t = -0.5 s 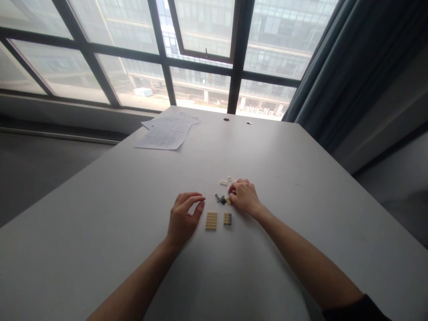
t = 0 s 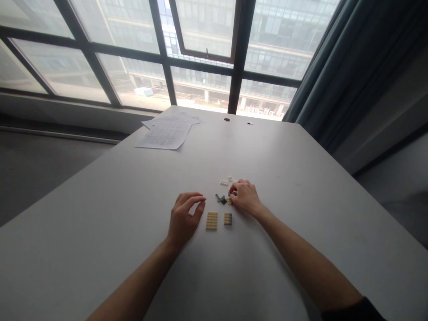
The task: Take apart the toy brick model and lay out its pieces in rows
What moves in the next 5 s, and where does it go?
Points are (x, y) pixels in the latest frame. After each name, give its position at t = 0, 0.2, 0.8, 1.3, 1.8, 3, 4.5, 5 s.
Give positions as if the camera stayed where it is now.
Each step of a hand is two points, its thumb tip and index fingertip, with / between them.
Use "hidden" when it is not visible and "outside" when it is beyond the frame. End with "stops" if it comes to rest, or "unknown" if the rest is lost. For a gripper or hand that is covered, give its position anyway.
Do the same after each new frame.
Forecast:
long gray brick: (232, 192) (232, 191) (223, 209) (228, 216) (230, 220) (248, 224) stops
white studded brick: (234, 189) (234, 189) (234, 189) (234, 189) (234, 189) (234, 189) (237, 227) (242, 228)
left hand: (202, 202)/(205, 201) (203, 203)/(206, 201) (220, 214)/(224, 205) (225, 219)/(226, 220) (228, 216)/(226, 221) (230, 231)/(230, 233) (233, 226)/(237, 229) (242, 241)/(244, 240)
right hand: (233, 195)/(231, 193) (232, 196)/(230, 193) (222, 214)/(224, 207) (233, 208)/(232, 216) (230, 228)/(231, 223) (246, 203)/(242, 201) (245, 235)/(238, 237) (244, 225)/(241, 226)

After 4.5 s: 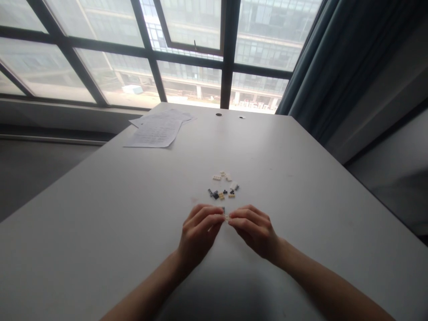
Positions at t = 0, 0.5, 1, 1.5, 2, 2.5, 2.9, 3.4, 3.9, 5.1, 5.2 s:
white studded brick: (227, 219) (234, 220) (234, 216) (234, 215) (235, 216) (234, 215) (233, 217) (239, 221) (238, 220) (237, 215) (237, 214)
left hand: (223, 219)/(226, 222) (233, 233)/(235, 232) (234, 239)/(238, 227) (236, 240)/(240, 226) (222, 220)/(225, 214) (219, 216)/(222, 212) (222, 219)/(225, 215) (235, 238)/(240, 224) (235, 241)/(237, 228) (234, 232)/(234, 217) (234, 233)/(234, 217)
right hand: (235, 227)/(228, 229) (236, 218)/(234, 219) (247, 214)/(239, 208) (244, 220)/(241, 216) (242, 221)/(239, 210) (237, 221)/(237, 210) (235, 220)/(230, 217) (242, 224)/(241, 218) (239, 219)/(242, 217) (237, 220)/(240, 215) (238, 219)/(238, 214)

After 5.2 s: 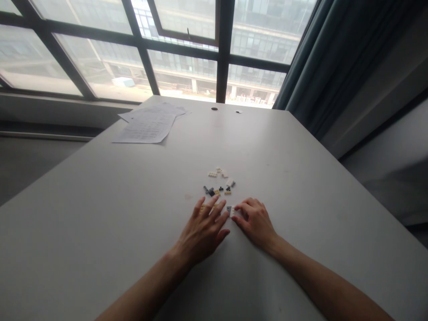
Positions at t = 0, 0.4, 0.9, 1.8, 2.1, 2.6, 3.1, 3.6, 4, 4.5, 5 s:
white studded brick: (212, 174) (212, 174) (212, 174) (222, 180) (238, 207) (240, 207) (237, 210) stops
left hand: (229, 230)/(230, 214) (229, 230)/(230, 214) (211, 206)/(212, 198) (223, 185)/(220, 181) (237, 213)/(240, 204) (233, 236)/(237, 223) (232, 237)/(235, 220) (232, 237)/(235, 220) (233, 235)/(236, 219) (197, 195)/(197, 185) (190, 191)/(189, 185)
right hand: (233, 216)/(234, 211) (233, 216)/(234, 210) (243, 207)/(242, 202) (246, 203)/(245, 196) (239, 212)/(239, 200) (241, 209)/(237, 203) (238, 214)/(235, 206) (238, 216)/(235, 208) (238, 215)/(235, 204) (234, 183)/(233, 173) (226, 176)/(223, 172)

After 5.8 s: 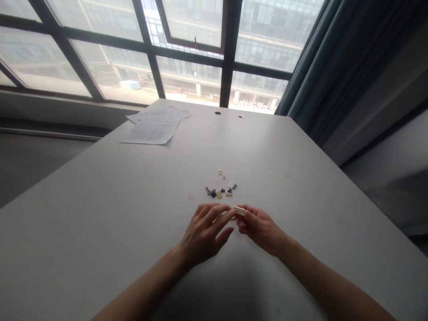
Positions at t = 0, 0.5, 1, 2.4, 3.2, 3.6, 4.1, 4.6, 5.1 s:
flat white tile: (239, 210) (237, 229) (236, 226) stops
flat white tile: (231, 185) (231, 185) (232, 185) (244, 179) (239, 229) (239, 229) hidden hidden hidden
left hand: (230, 228)/(236, 213) (235, 252)/(240, 241) (235, 254)/(238, 244) (235, 253)/(237, 244) (234, 251)/(238, 238) (234, 250)/(238, 237) (233, 243)/(234, 221) stops
right hand: (244, 211)/(235, 211) (240, 230)/(234, 220) (231, 185)/(232, 182) (249, 178)/(238, 181) (243, 234)/(239, 226) (243, 233)/(239, 226) (238, 233)/(233, 219) (237, 233)/(233, 217) (241, 230)/(237, 215)

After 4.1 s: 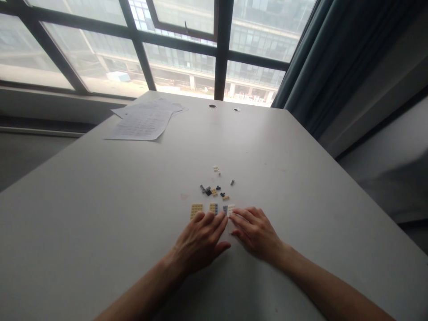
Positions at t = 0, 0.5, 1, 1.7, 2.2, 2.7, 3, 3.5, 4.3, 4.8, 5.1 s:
small cream brick: (216, 169) (216, 169) (216, 169) (216, 169) (216, 169) (216, 169) (216, 169) (216, 169) (214, 171) (235, 201) (238, 207)
left hand: (228, 243)/(229, 219) (229, 242)/(229, 218) (228, 240)/(228, 218) (233, 257)/(232, 238) (233, 256)/(233, 236) (203, 212)/(207, 207) (186, 199)/(188, 195) (199, 185)/(202, 176) (208, 177)/(214, 179) (238, 199)/(232, 195) (240, 208)/(236, 203)
right hand: (234, 232)/(229, 217) (233, 232)/(228, 215) (237, 229)/(233, 213) (239, 237)/(234, 233) (238, 237)/(233, 232) (253, 220)/(250, 208) (248, 227)/(242, 223) (248, 220)/(242, 217) (246, 222)/(240, 219) (245, 212)/(244, 200) (241, 213)/(240, 212)

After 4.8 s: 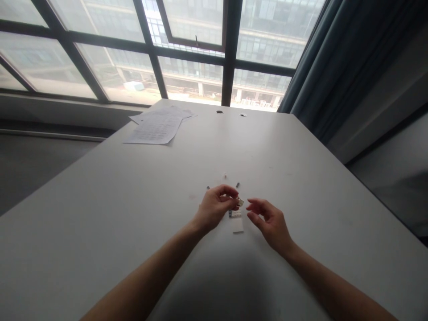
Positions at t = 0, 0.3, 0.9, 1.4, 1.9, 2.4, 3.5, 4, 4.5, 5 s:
small cream brick: (239, 202) (242, 207) (244, 207) (248, 202) stops
small white brick: (225, 176) (225, 176) (225, 176) (225, 176) (225, 176) (225, 176) (251, 190) (251, 205) stops
left hand: (243, 200)/(237, 196) (245, 208)/(241, 204) (238, 210)/(236, 209) (213, 220)/(217, 220) (201, 208)/(202, 209) (201, 209)/(204, 209) (203, 212)/(206, 211) stops
right hand: (250, 213)/(248, 202) (246, 213)/(245, 213) (247, 207)/(249, 207) (251, 200)/(249, 200) (250, 202)/(247, 199) (243, 188)/(239, 181) (251, 191)/(250, 187) (254, 205)/(250, 209) (251, 205)/(249, 209) (248, 193)/(244, 188)

